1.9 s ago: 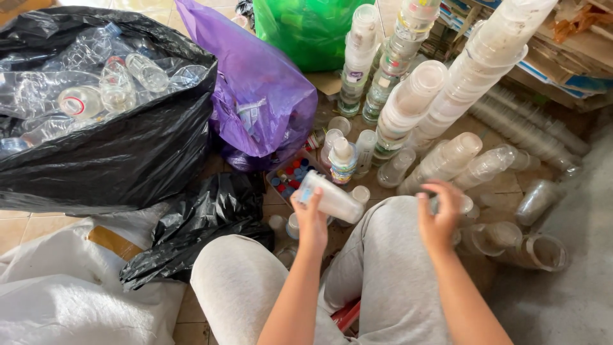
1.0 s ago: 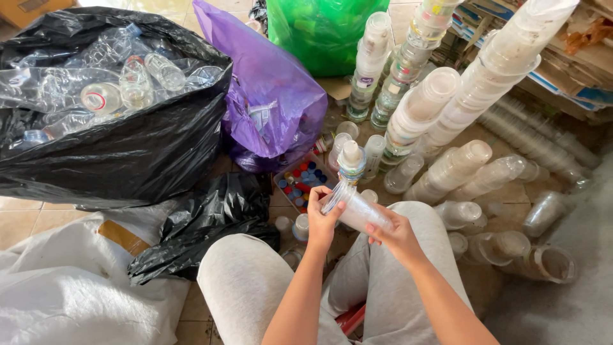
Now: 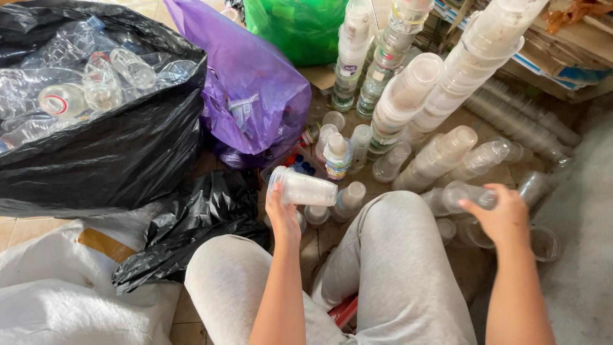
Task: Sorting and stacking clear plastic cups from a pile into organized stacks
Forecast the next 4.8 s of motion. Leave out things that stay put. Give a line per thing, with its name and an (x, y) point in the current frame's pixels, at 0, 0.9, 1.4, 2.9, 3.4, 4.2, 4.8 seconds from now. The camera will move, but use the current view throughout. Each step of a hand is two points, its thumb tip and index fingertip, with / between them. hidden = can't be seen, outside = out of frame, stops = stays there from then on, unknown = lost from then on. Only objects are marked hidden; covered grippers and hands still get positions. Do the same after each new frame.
short stack of clear plastic cups: (304, 189) (335, 194) (328, 198) (307, 187) (349, 201) (346, 203) (307, 190)
clear plastic cup: (469, 197) (446, 203) (446, 203) hidden hidden hidden hidden
left hand: (276, 188)/(282, 176) (310, 185)/(307, 180) (301, 185)/(298, 175) (286, 176)/(281, 172) (338, 192)/(327, 173) (329, 189)/(326, 182) (284, 178)/(292, 178)
right hand: (460, 203)/(487, 188) (370, 197)/(370, 175) (339, 217)/(345, 193) (431, 202)/(460, 173) (368, 200)/(364, 185) (352, 215)/(358, 194) (448, 190)/(451, 176)

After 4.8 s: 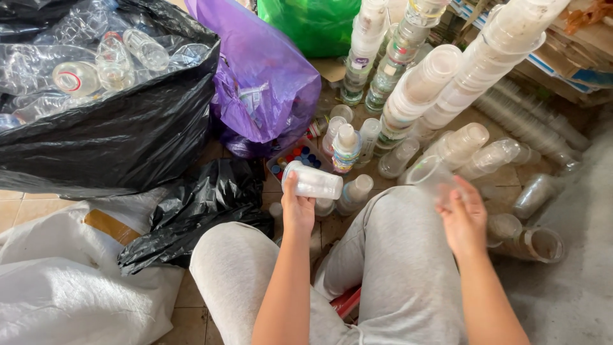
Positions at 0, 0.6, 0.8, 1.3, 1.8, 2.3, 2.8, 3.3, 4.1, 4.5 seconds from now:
short stack of clear plastic cups: (313, 182) (317, 183) (316, 183) (337, 185) (356, 190) (353, 198) (353, 199) (353, 212) stops
clear plastic cup: (434, 180) (468, 194) (450, 196) stops
left hand: (291, 169)/(298, 170) (293, 177)/(303, 171) (294, 170)/(302, 171) (318, 175)/(319, 163) (336, 188)/(328, 162) (326, 191)/(334, 171) (324, 188)/(335, 174) (351, 201)/(346, 183) (356, 203)/(352, 201) (354, 205)/(352, 202)
right hand: (456, 188)/(459, 174) (467, 196)/(480, 178) (443, 199)/(455, 180) (399, 194)/(400, 175) (370, 195)/(369, 180) (363, 206)/(363, 188) (360, 206)/(363, 187) (349, 235)/(346, 190) (345, 239)/(351, 198) (344, 240)/(348, 202)

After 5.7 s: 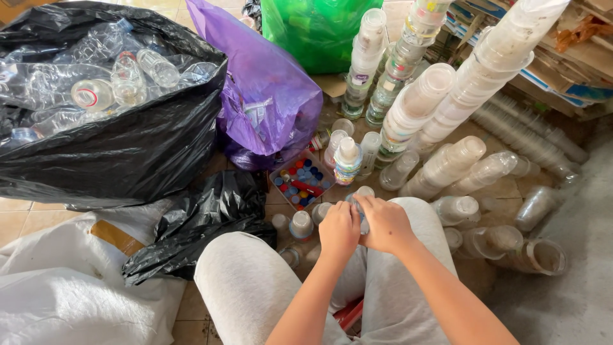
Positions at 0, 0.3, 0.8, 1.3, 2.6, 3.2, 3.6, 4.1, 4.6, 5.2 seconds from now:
short stack of clear plastic cups: (360, 215) (336, 195) (326, 187) (321, 180) (371, 185) (484, 166) (461, 206) (456, 204) (465, 204) (465, 204)
clear plastic cup with blue rim: hidden (392, 208) (519, 206) (475, 205) (458, 205) (458, 205) hidden hidden hidden hidden
taller stack of clear plastic cups: (364, 194) (364, 194) (364, 194) (364, 194) (364, 194) (364, 194) (364, 194) (364, 194) (364, 194) (351, 196)
left hand: (353, 207)/(351, 215) (309, 192)/(314, 200) (298, 188)/(305, 185) (294, 189)/(301, 185) (351, 197)/(356, 194) (335, 195)/(329, 187) (330, 197)/(323, 185) (290, 193)/(290, 183) (286, 195)/(284, 187) (283, 197)/(283, 190)
right hand: (358, 236)/(356, 198) (377, 223)/(384, 183) (547, 200)/(514, 183) (473, 221)/(484, 198) (371, 201)/(387, 160) (491, 176)/(521, 162) (453, 207)/(469, 192) (454, 195)/(466, 189) (363, 189)/(371, 168) (352, 197)/(366, 173)

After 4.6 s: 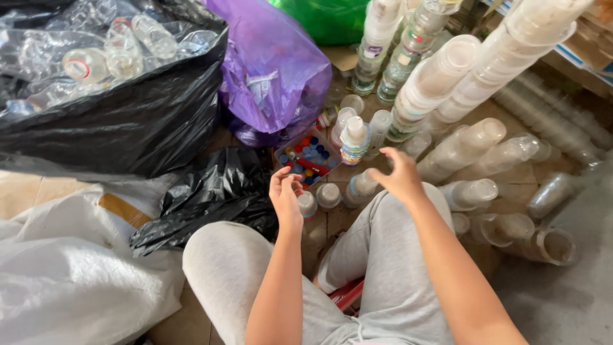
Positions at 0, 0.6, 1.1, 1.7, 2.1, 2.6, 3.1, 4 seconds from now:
taller stack of clear plastic cups: (362, 187) (360, 182) (358, 182) (354, 188) (356, 190) (358, 188) (375, 184) (345, 193)
left hand: (290, 176)/(289, 168) (287, 179)/(288, 171) (286, 178)/(288, 171) (285, 182)/(287, 174) (287, 184)/(287, 175) (287, 184)/(288, 175) (300, 182)/(302, 173) (298, 180)/(300, 171)
right hand: (372, 173)/(381, 151) (359, 180)/(375, 156) (356, 180)/(364, 160) (352, 201)/(351, 175) (353, 198)/(353, 177) (353, 195)/(356, 172) (377, 184)/(383, 166) (347, 201)/(349, 178)

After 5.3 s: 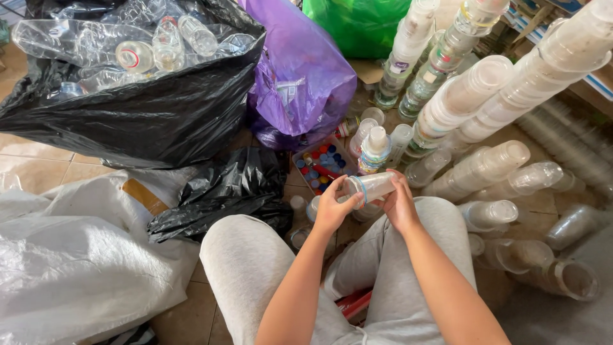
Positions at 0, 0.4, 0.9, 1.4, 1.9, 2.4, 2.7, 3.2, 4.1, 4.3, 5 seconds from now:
short stack of clear plastic cups: (370, 187) (367, 186) (365, 185) (352, 198) (354, 202) (357, 201) (342, 194) (330, 182) (342, 184) (343, 185) (369, 198)
clear plastic cup with blue rim: hidden hidden hidden hidden hidden hidden (371, 201) (462, 203) (483, 212) (481, 211) (493, 211)
left hand: (363, 196)/(348, 177) (359, 197)/(344, 180) (351, 195)/(339, 176) (356, 205)/(341, 185) (351, 206)/(348, 182) (354, 203)/(347, 180) (334, 191)/(329, 173) (307, 183)/(310, 168) (320, 183)/(323, 169) (321, 183)/(324, 169) (345, 185)/(354, 179)
right hand: (395, 176)/(391, 168) (389, 175)/(383, 169) (384, 174)/(379, 170) (345, 220)/(351, 184) (346, 224)/(348, 184) (347, 222)/(354, 185) (351, 214)/(360, 180) (487, 189)/(466, 194) (464, 195)/(478, 196) (464, 195)/(475, 196) (408, 186)/(409, 176)

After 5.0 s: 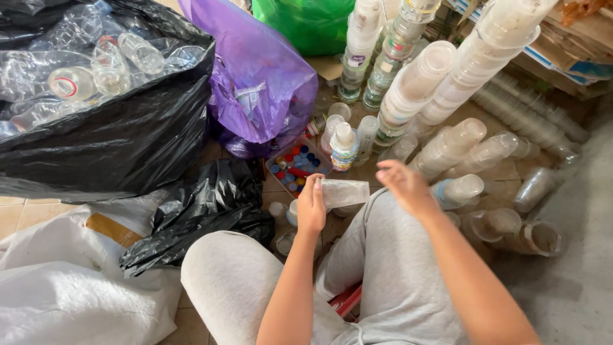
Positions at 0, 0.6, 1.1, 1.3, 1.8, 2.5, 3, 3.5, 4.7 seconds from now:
short stack of clear plastic cups: (343, 194) (343, 197) (286, 180) (288, 181) (290, 181) (331, 190) (392, 180) (472, 198) (469, 184)
clear plastic cup: hidden hidden (380, 181) (473, 166) (478, 184) (462, 195) (462, 195) hidden hidden
left hand: (317, 184)/(326, 177) (319, 183)/(328, 179) (258, 177)/(269, 171) (255, 181)/(270, 169) (261, 182)/(274, 171) (304, 177)/(316, 173) (307, 182)/(323, 172) (294, 182)/(312, 174) (297, 182)/(316, 178)
right hand: (379, 176)/(379, 165) (352, 193)/(352, 189) (394, 179)/(397, 170) (506, 168)/(512, 166) (477, 175)/(490, 166) (452, 186)/(472, 177) (395, 186)/(422, 159) (467, 202)/(486, 185) (448, 191)/(493, 171)

